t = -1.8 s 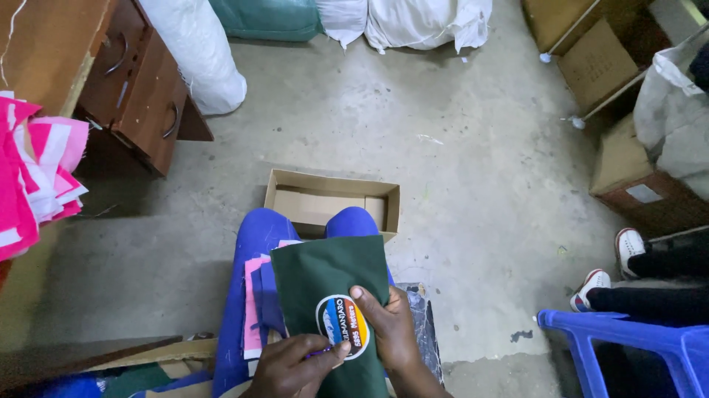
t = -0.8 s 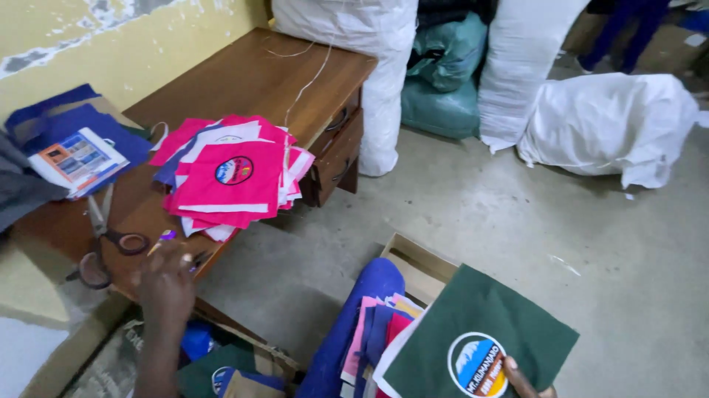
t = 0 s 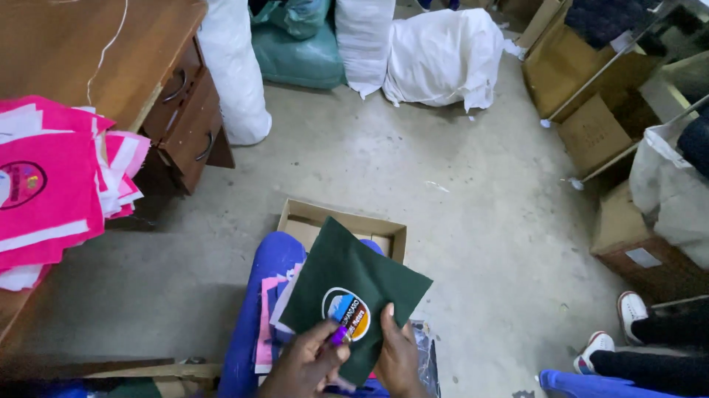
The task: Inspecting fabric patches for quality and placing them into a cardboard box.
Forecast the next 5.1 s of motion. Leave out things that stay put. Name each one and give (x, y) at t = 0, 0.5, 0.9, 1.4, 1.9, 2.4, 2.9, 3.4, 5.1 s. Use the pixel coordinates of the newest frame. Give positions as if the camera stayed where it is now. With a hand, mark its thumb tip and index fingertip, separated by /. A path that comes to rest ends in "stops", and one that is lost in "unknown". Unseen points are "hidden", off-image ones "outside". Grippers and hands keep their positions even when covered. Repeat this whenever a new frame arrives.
dark green embroidered fabric patch: (352, 301) (356, 296) (358, 295) (365, 292) (369, 290) (364, 294) (358, 300) hidden hidden
purple thread snips: (62, 305) outside stops
purple lighter: (338, 336) (319, 328) (321, 324) (322, 334) hidden hidden hidden (324, 306) hidden
left hand: (338, 352)/(346, 336) (318, 309)/(325, 339) (326, 310)/(334, 332) (326, 309)/(328, 339) (332, 313)/(334, 338) (330, 311)/(331, 338) (328, 308)/(331, 336) (328, 301)/(332, 330) (337, 296)/(338, 330)
right hand: (391, 310)/(375, 295) (394, 312)/(374, 298) (393, 317)/(375, 302) (403, 314)/(388, 294) (404, 315)/(390, 293) (395, 324)/(386, 305) (385, 333)/(376, 311) unknown

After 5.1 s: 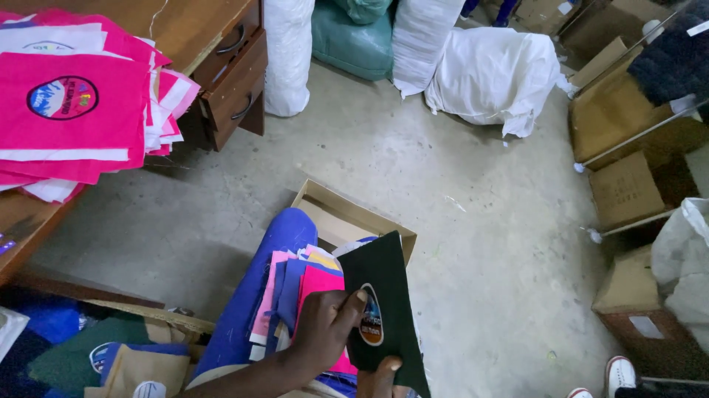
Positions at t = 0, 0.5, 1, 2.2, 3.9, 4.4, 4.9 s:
dark green embroidered fabric patch: hidden (384, 314) (396, 303) (367, 311) (349, 330) (324, 327) (326, 319)
pink embroidered fabric patch: (62, 102) (62, 102) (62, 102) (62, 102) (62, 102) (35, 76) (13, 88)
purple thread snips: (7, 244) (7, 244) (7, 244) hidden (59, 205) (111, 138) (48, 128)
left hand: (362, 294)/(355, 327) (352, 275)/(346, 310) (358, 294)/(350, 324) (347, 382)/(349, 383) (98, 215)/(47, 192) (128, 152)/(125, 130) (67, 135)/(61, 118)

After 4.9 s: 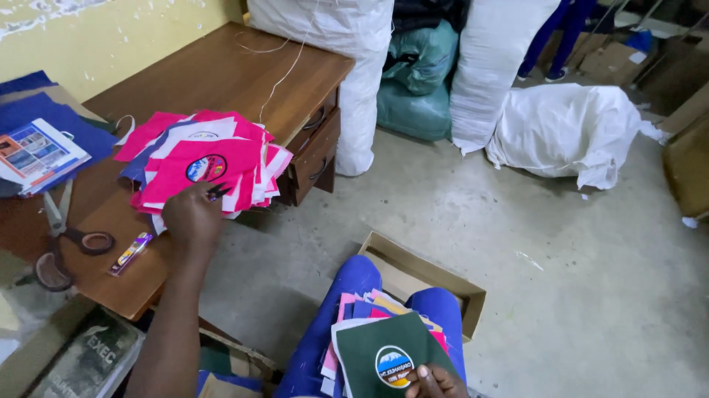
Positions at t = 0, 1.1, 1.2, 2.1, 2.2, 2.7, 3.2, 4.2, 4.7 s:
dark green embroidered fabric patch: (393, 360) (398, 327) stops
pink embroidered fabric patch: (206, 170) (419, 356) (424, 356) (430, 352) (430, 352) (430, 356) (429, 355) (421, 357) (418, 365)
purple thread snips: (214, 193) (395, 352) (395, 369) (412, 373) stops
left hand: (214, 197)/(211, 185) (393, 364)/(397, 323) (393, 391)/(404, 335) (395, 389)/(409, 362) (395, 390)/(410, 364) (396, 383)/(410, 362) (398, 387)/(412, 358) (390, 382)/(412, 363) (396, 391)/(411, 359)
right hand: (425, 370)/(413, 377) (434, 363)/(426, 347) (445, 362)/(430, 353) (447, 367)/(434, 354) (445, 366)/(434, 358) (444, 370)/(434, 359) (442, 370)/(434, 364) (438, 372)/(428, 369) (439, 369)/(432, 355)

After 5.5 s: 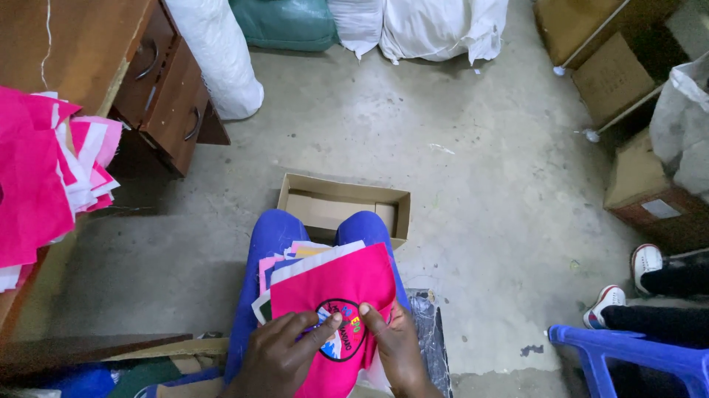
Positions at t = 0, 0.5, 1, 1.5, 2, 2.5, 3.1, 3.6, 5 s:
pink embroidered fabric patch: (336, 321) (352, 314) (352, 311) (342, 321) (340, 327) (339, 329) (340, 323) (348, 314) (360, 304)
left hand: (320, 341)/(337, 317) (323, 354)/(335, 330) (329, 353)/(338, 333) (330, 347)/(332, 321) (332, 338)/(335, 318) (325, 338)/(333, 321) (330, 335)/(333, 309) (329, 351)/(337, 327) (328, 344)/(328, 321)
right hand: (363, 308)/(355, 294) (383, 291)/(370, 297) (386, 292)/(373, 292) (368, 308)/(361, 297) (364, 313)/(360, 306) (363, 316)/(359, 300) (367, 307)/(360, 302) (382, 298)/(370, 295) (385, 306)/(375, 295)

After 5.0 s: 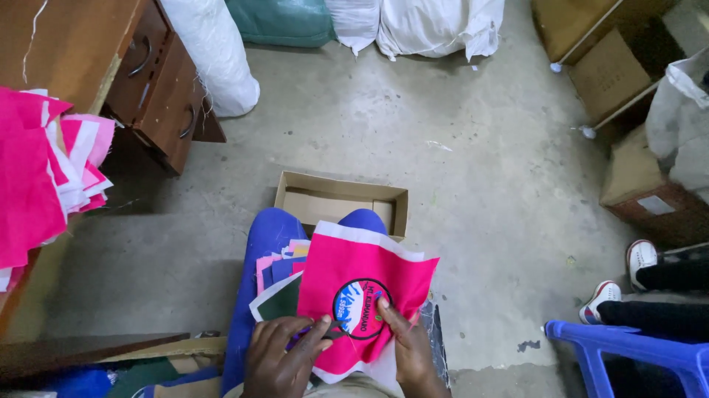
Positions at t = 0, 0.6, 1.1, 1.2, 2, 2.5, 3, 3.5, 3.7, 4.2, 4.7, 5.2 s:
pink embroidered fabric patch: (359, 303) (360, 309) (355, 317) (355, 315) (356, 315) (358, 318) (356, 321) (358, 320) (356, 321) (356, 322) (352, 325) (350, 325)
purple thread snips: (322, 331) (323, 331) (318, 324) (315, 324) (299, 312) (319, 334) (322, 332) (325, 335) (319, 327) (322, 331) (324, 334) (310, 330)
left hand: (327, 344)/(327, 321) (327, 345)/(327, 321) (320, 333)/(319, 316) (317, 330)/(319, 313) (306, 325)/(301, 302) (322, 348)/(322, 322) (323, 345)/(323, 321) (326, 347)/(326, 324) (320, 338)/(318, 316) (325, 342)/(321, 320) (326, 349)/(328, 322) (312, 344)/(313, 319)
right hand: (384, 305)/(373, 294) (383, 322)/(375, 307) (382, 328)/(372, 315) (378, 329)/(370, 316) (388, 323)/(376, 310) (381, 313)/(377, 296) (379, 318)/(371, 304) (380, 314)/(374, 294) (378, 315)/(378, 291) (374, 318)/(370, 298) (364, 324)/(358, 307) (365, 321)/(367, 294)

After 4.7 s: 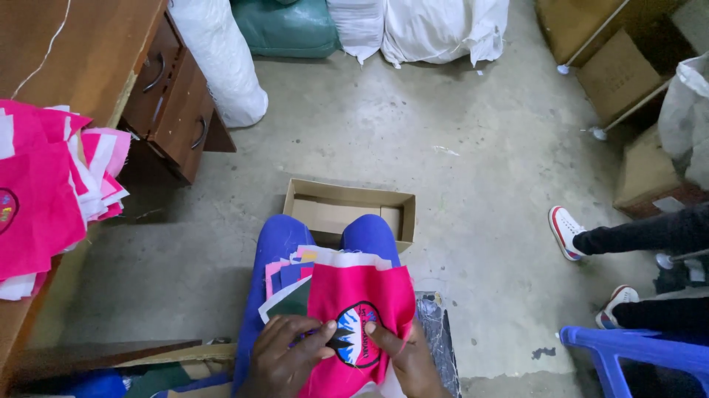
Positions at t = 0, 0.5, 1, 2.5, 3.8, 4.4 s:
pink embroidered fabric patch: (358, 329) (356, 329) (353, 333) (353, 335) (341, 334) (354, 323)
purple thread snips: (330, 338) (316, 334) (325, 337) (327, 340) (328, 353) (308, 315)
left hand: (332, 353)/(334, 326) (319, 348)/(319, 323) (324, 349)/(323, 329) (329, 354)/(330, 328) (312, 350)/(333, 334) (311, 332)/(313, 286)
right hand: (369, 328)/(363, 311) (371, 325)/(373, 299) (369, 332)/(365, 309) (367, 337)/(362, 322) (358, 337)/(353, 329) (370, 323)/(364, 312)

